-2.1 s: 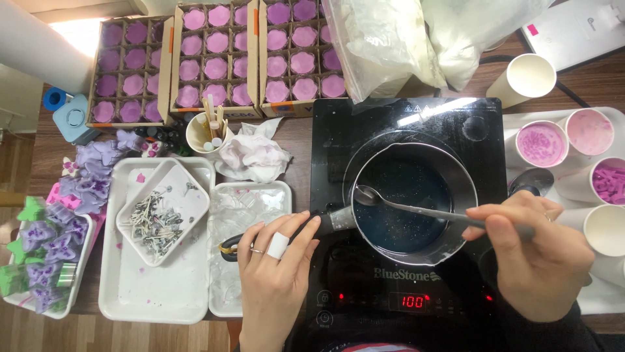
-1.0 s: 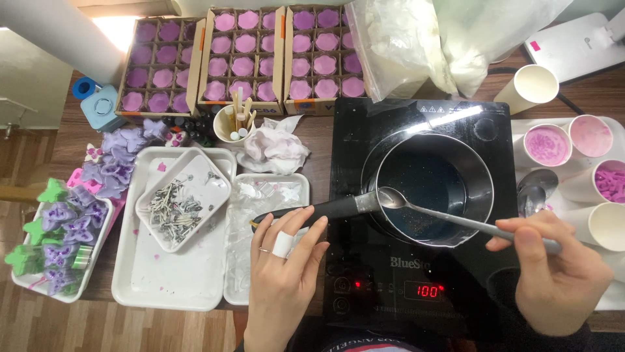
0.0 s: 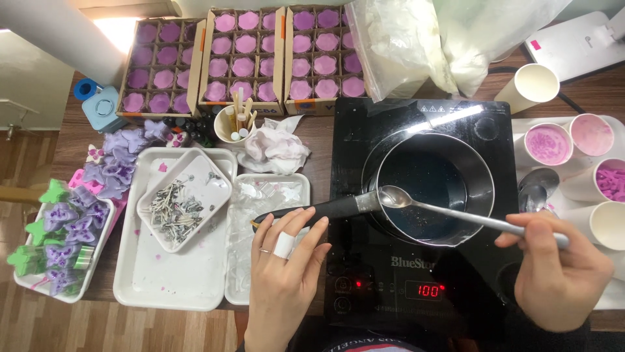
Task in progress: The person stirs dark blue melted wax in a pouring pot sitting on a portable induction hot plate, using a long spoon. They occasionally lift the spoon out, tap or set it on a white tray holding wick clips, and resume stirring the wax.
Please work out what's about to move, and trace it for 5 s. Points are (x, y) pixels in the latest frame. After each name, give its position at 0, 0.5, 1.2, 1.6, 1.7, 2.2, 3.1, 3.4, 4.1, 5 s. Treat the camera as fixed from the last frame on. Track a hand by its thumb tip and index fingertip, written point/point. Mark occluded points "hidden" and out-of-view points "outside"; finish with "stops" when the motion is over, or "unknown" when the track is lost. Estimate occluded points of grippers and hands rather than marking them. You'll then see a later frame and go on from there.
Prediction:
long metal spoon: (471, 217) (458, 204) (209, 212) (211, 220) (221, 217) (451, 190) (484, 193) (452, 208) (495, 224) (467, 200)
left hand: (326, 245)/(322, 219) (307, 258)/(300, 231) (210, 267)/(189, 246) (211, 267)/(188, 246) (212, 269)/(188, 246) (269, 276)/(252, 250) (376, 233)/(370, 204) (365, 225)/(358, 196) (359, 230)/(351, 200) (358, 229)/(350, 200)
right hand: (537, 221)/(517, 220) (543, 220)/(520, 223) (237, 226)/(230, 210) (233, 232)/(226, 218) (251, 229)/(247, 214) (554, 228)/(525, 226) (510, 200)/(505, 190) (487, 222)/(481, 212) (566, 221)/(542, 221) (492, 199)/(485, 197)

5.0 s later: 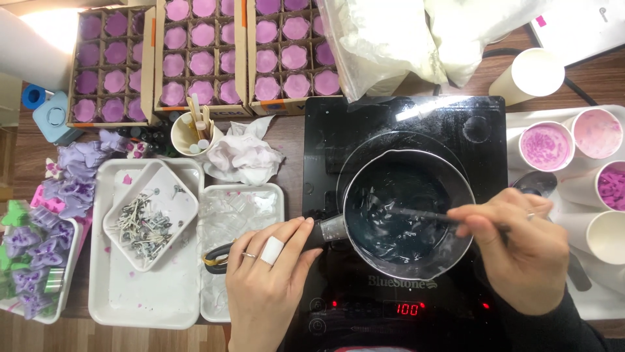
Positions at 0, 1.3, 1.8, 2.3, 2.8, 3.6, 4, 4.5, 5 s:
long metal spoon: (439, 216) (473, 216) (468, 240) (461, 230) (446, 223) (461, 212) (447, 223) (442, 248) (447, 255)
right hand: (466, 216)/(459, 213) (530, 225)/(512, 224) (517, 225)/(498, 236) (538, 218)/(510, 225) (497, 219)/(481, 223) (523, 212)/(500, 213) (489, 224)/(477, 225) (508, 247)/(483, 253) (526, 260)/(497, 258)

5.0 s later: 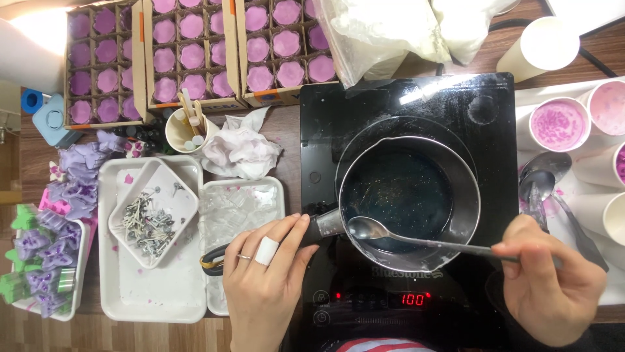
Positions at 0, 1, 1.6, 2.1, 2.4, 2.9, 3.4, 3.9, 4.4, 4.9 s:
long metal spoon: (451, 246) (431, 291) (432, 288) (458, 249) (452, 275) (438, 291) (470, 243) (355, 234) (193, 237) (197, 229)
left hand: (313, 246)/(301, 218) (311, 246)/(301, 216) (312, 247)/(300, 219) (311, 249)/(298, 222) (309, 252)/(296, 225) (309, 254)/(296, 227) (305, 258)/(292, 231) (238, 292)/(211, 270) (195, 283)/(168, 265) (195, 281)/(169, 261)
right hand: (535, 250)/(504, 249) (499, 333)/(485, 329) (528, 339)/(501, 328) (560, 258)/(528, 260) (545, 317)/(521, 299) (491, 348)/(488, 338) (579, 267)/(543, 264) (455, 253)/(423, 258) (215, 263)/(211, 248) (215, 255)/(204, 243)

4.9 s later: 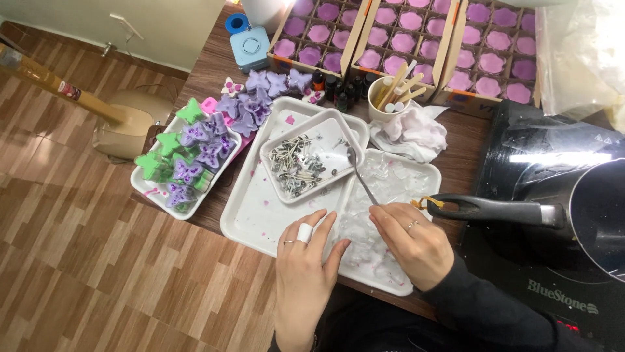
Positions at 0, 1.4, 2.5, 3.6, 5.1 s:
long metal spoon: (370, 194) hidden outside outside (621, 277)
left hand: (345, 241)/(329, 212) (535, 271)/(541, 235) (515, 236)/(518, 210) stops

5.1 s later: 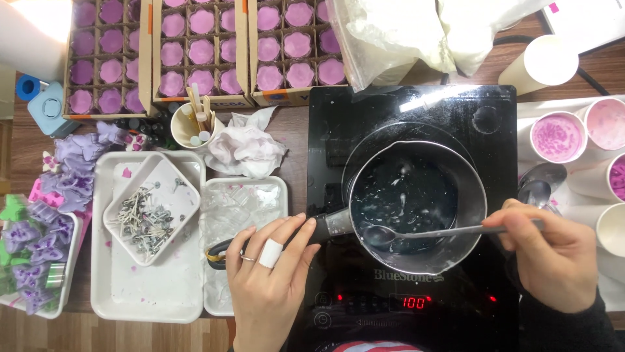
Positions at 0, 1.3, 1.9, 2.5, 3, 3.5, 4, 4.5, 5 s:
long metal spoon: (452, 231) (475, 232) (483, 235) (494, 221) (474, 228) (486, 198) (454, 220) (454, 229) (467, 238)
right hand: (507, 221)/(487, 228) (521, 221)/(507, 226) (543, 225)/(524, 230) (536, 198)/(521, 211) (530, 199)/(507, 217) (554, 199)/(529, 204) (505, 206)/(488, 213) (516, 210)/(493, 223) (543, 220)/(512, 232)

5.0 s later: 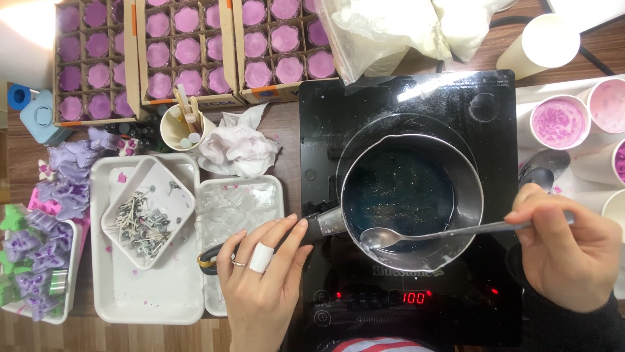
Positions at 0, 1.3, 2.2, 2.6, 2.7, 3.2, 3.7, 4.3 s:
long metal spoon: (467, 230) (463, 304) (488, 243) (487, 228) (490, 231) (488, 241) (485, 235) (482, 232)
left hand: (309, 247)/(300, 223) (309, 247)/(300, 223) (308, 247)/(299, 224) (309, 253)/(299, 228) (308, 255)/(298, 229) (360, 284)/(360, 266) (371, 280)/(373, 261) (380, 281)/(379, 254)
right hand: (546, 210)/(514, 223) (563, 326)/(550, 335) (608, 230)/(568, 247) (615, 227)/(578, 245) (606, 229)/(566, 247) (594, 230)/(556, 240) (586, 224)/(551, 235) (576, 215)/(547, 229)

